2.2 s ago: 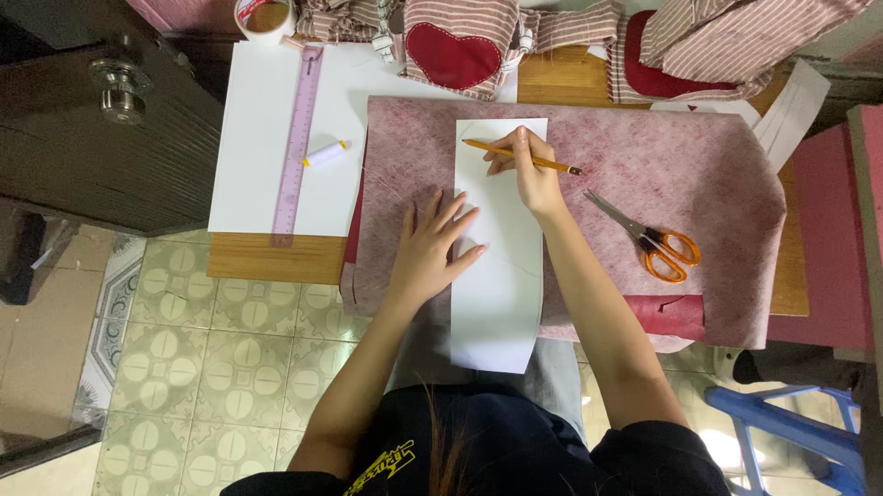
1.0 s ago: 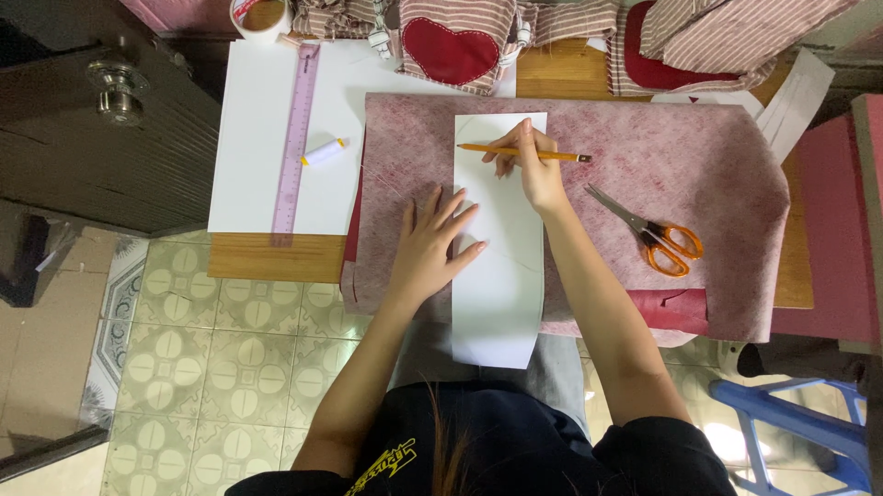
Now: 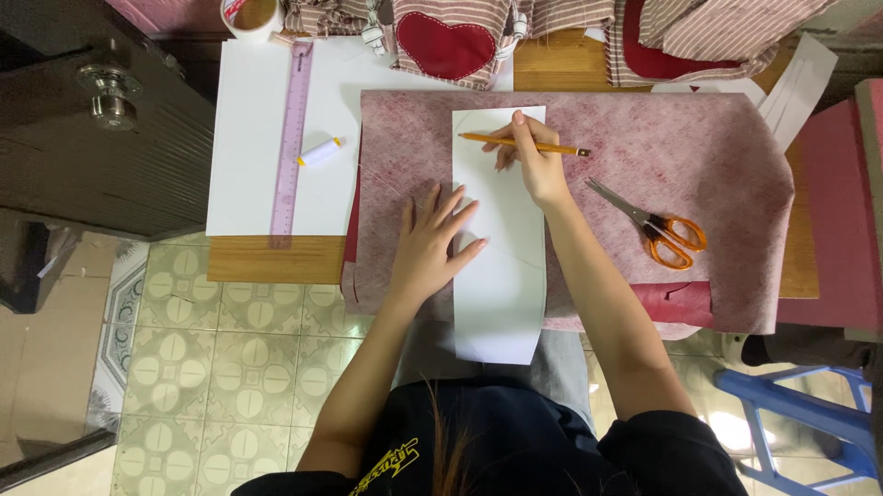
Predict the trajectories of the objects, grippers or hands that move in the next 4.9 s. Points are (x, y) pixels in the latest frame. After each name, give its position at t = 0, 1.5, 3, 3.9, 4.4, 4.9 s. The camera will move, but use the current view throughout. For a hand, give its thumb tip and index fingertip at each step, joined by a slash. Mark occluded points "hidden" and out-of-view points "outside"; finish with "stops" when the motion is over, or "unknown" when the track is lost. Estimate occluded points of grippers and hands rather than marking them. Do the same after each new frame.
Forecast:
orange pencil: (524, 143) (524, 145) (543, 153) (520, 170) stops
left hand: (485, 244)/(477, 205) (485, 243)/(477, 205) (470, 267)/(465, 235) stops
right hand: (517, 111)/(489, 136) (518, 112)/(489, 139) (501, 132)/(508, 155) (477, 162)/(489, 182) stops

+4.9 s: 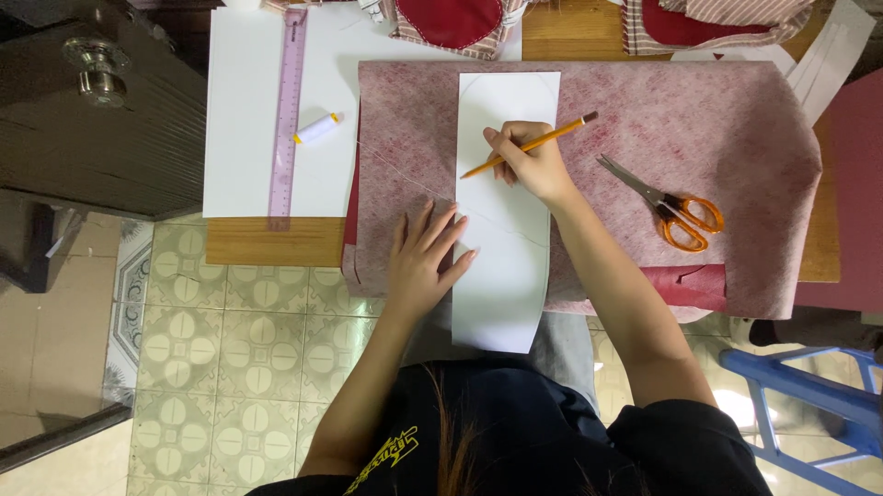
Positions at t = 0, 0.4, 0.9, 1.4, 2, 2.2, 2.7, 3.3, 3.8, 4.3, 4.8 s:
orange pencil: (530, 146) (607, 119) (572, 116) (605, 108) (606, 110) (628, 110) (535, 139) (543, 136) (600, 117) (639, 111) (639, 112)
white paper pattern strip: (504, 212) (504, 212) (487, 214) (478, 159) (485, 166) (508, 205) (511, 218) stops
left hand: (475, 252)/(467, 219) (467, 240)/(452, 207) (472, 150)/(436, 116) (427, 58)/(416, 48) (439, 55)/(433, 57) (475, 135)/(460, 117) (487, 224)/(468, 181) (486, 236)/(476, 196) stops
right hand: (487, 134)/(493, 160) (617, 70)/(587, 77) (525, 114)/(553, 99) (567, 81)/(595, 101) (574, 82)/(596, 106) (641, 71)/(593, 94) (498, 126)/(501, 131) (512, 102)/(500, 139) (609, 74)/(575, 105) (667, 75)/(626, 94) (668, 75)/(626, 95)

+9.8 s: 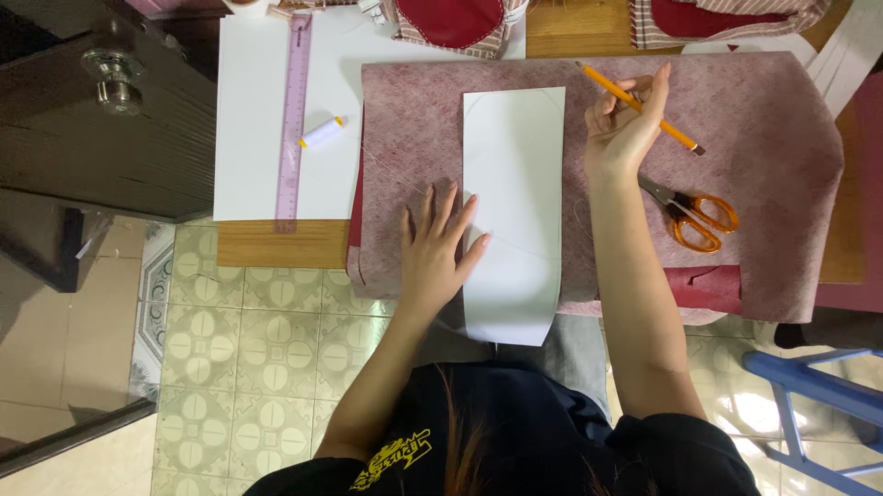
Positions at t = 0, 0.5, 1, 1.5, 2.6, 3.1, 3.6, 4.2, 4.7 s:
orange pencil: (640, 107) (641, 108) (638, 109) (639, 109) (640, 108) (618, 109) (538, 141) (535, 144) (618, 129)
right hand: (668, 68)/(626, 90) (667, 67)/(626, 89) (665, 68)/(624, 91) (666, 68)/(624, 92) (668, 66)/(624, 90) (626, 67)/(598, 94) (487, 130)/(508, 152) (490, 136)/(504, 158) (566, 86)/(566, 94)

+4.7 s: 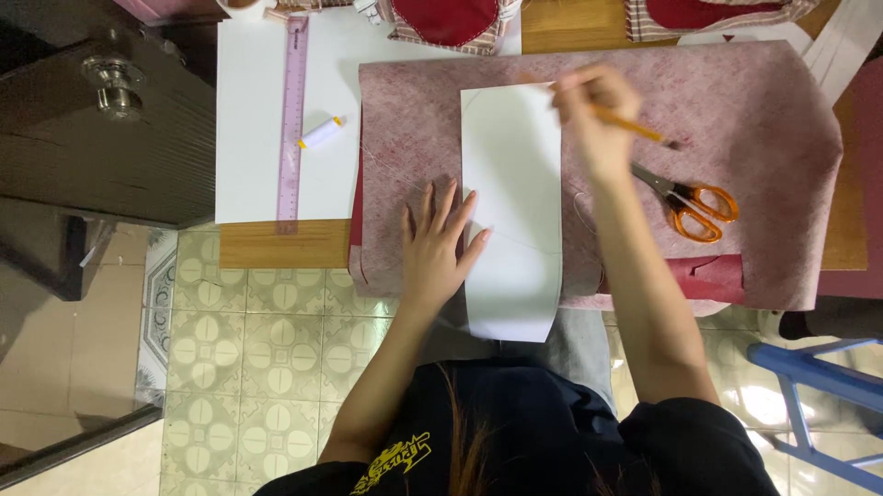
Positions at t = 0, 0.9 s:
orange pencil: (615, 120) (579, 183)
right hand: (562, 78)/(563, 86) (586, 182)/(584, 174)

